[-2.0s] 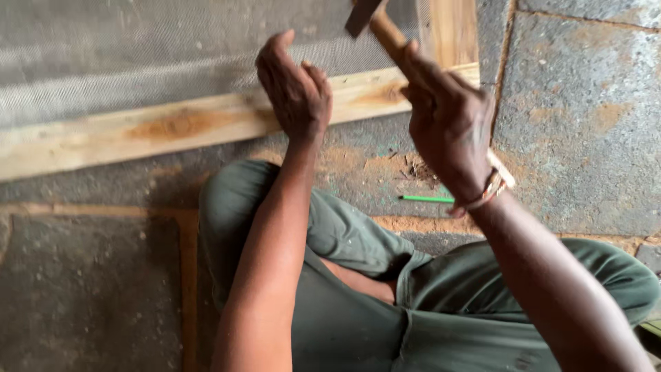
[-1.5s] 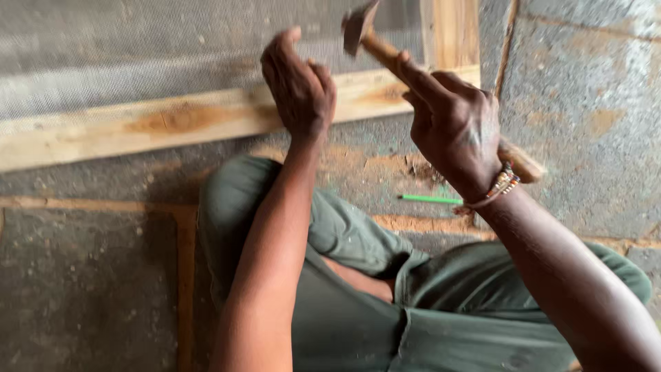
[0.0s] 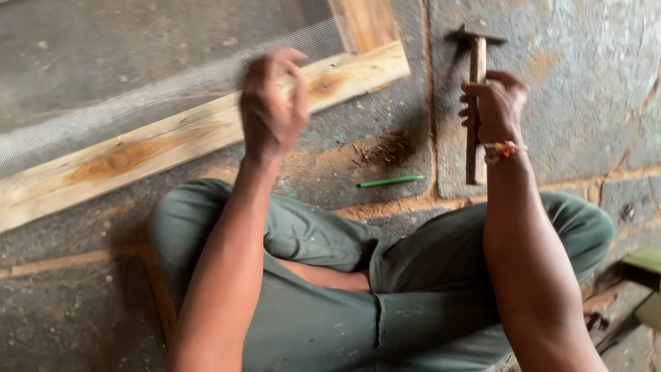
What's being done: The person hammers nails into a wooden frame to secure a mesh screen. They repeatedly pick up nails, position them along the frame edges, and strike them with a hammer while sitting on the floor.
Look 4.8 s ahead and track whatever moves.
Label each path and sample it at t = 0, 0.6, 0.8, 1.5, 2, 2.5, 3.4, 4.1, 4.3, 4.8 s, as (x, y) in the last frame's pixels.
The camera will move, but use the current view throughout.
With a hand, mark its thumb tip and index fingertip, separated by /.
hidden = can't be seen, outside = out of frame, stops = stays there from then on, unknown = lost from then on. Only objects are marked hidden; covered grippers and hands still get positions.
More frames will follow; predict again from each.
wooden-handled hammer: (477, 103) (476, 108) (479, 99) (490, 121) (484, 126) (483, 127) (377, 103) (297, 120) (278, 121) (275, 128)
small metal nail: hidden hidden hidden (213, 93) (224, 93) (224, 94) (229, 99) (219, 102) (206, 117) (206, 117)
left hand: (298, 76)/(296, 67) (385, 139)/(382, 133) (381, 136)/(381, 137) (211, 92)/(210, 86) (222, 92)/(219, 82) (213, 94)/(214, 90) (225, 97)/(214, 89) (215, 104)/(199, 84) (129, 94)/(86, 72) (139, 101)/(92, 78)
right hand: (467, 87)/(480, 73) (481, 85)/(485, 70) (473, 85)/(481, 76) (466, 54)/(462, 57) (455, 35)/(448, 50) (465, 60)/(459, 60) (384, 120)/(382, 91) (294, 133)/(275, 102) (278, 135)/(255, 109) (273, 137)/(246, 112)

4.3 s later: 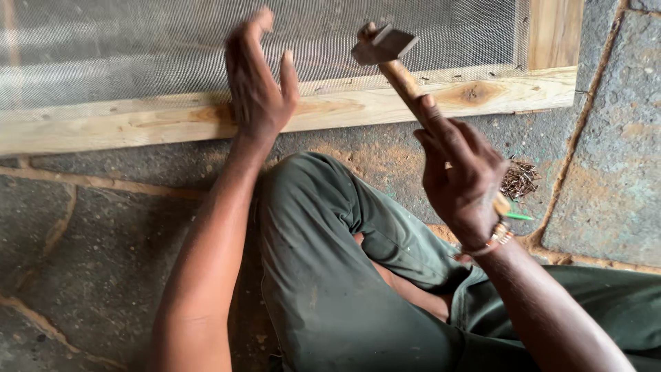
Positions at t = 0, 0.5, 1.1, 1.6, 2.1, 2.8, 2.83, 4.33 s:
wooden-handled hammer: (434, 119) (421, 123) (421, 105) (429, 100) (431, 131) (431, 207) (435, 218) (418, 206)
left hand: (289, 44)/(269, 12) (293, 53)/(268, 19) (295, 50)/(267, 19) (292, 50)/(263, 20) (297, 48)/(271, 12) (320, 61)/(298, 19) (329, 62)/(309, 16) outside
right hand: (421, 132)/(423, 100) (409, 131)/(403, 99) (412, 123)/(400, 93) (407, 111)/(393, 78) (418, 134)/(406, 107) (432, 221)/(430, 189) (430, 226)/(428, 196) (429, 231)/(406, 212)

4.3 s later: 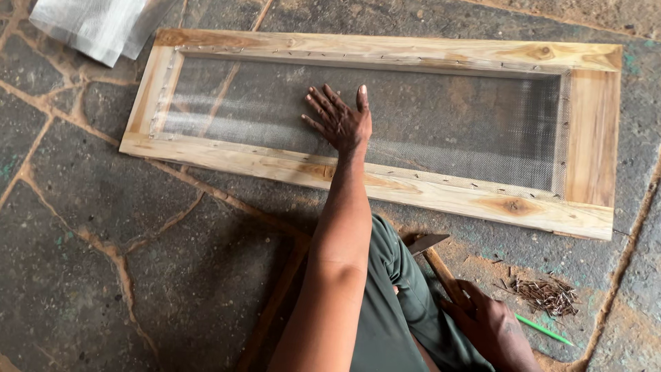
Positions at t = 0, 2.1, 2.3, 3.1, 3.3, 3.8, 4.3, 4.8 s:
wooden frame with mesh screen: (367, 119) (454, 138) (439, 142) (603, 159) stops
left hand: (360, 88)/(319, 86) (220, 168)/(214, 159) (258, 153)/(255, 143) (480, 259)/(484, 255) (502, 265)/(507, 262) (522, 284)/(524, 277) (512, 285)/(517, 280) (524, 248)/(522, 251)
right hand: (460, 310)/(439, 287) outside outside (474, 345)/(495, 327) (475, 346)/(494, 324) (475, 349)/(494, 330) (474, 350)/(491, 334) (468, 346)/(485, 327)

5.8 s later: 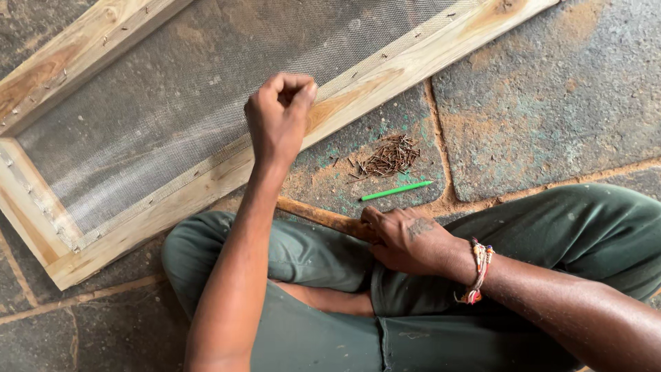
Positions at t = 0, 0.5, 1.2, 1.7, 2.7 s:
wooden-handled hammer: (336, 220) (334, 219) (337, 221) (389, 224) (388, 140)
small metal nail: (314, 85) (323, 82) (321, 95) (324, 94) (327, 93)
left hand: (311, 88)/(310, 87) (325, 79)/(317, 84) (322, 79)/(316, 90) (318, 86)/(318, 91) (325, 87)/(323, 94)
right hand: (378, 249)/(372, 220) (375, 249)/(371, 218) (366, 252)/(362, 215) (403, 253)/(403, 227) (408, 189)/(401, 150)

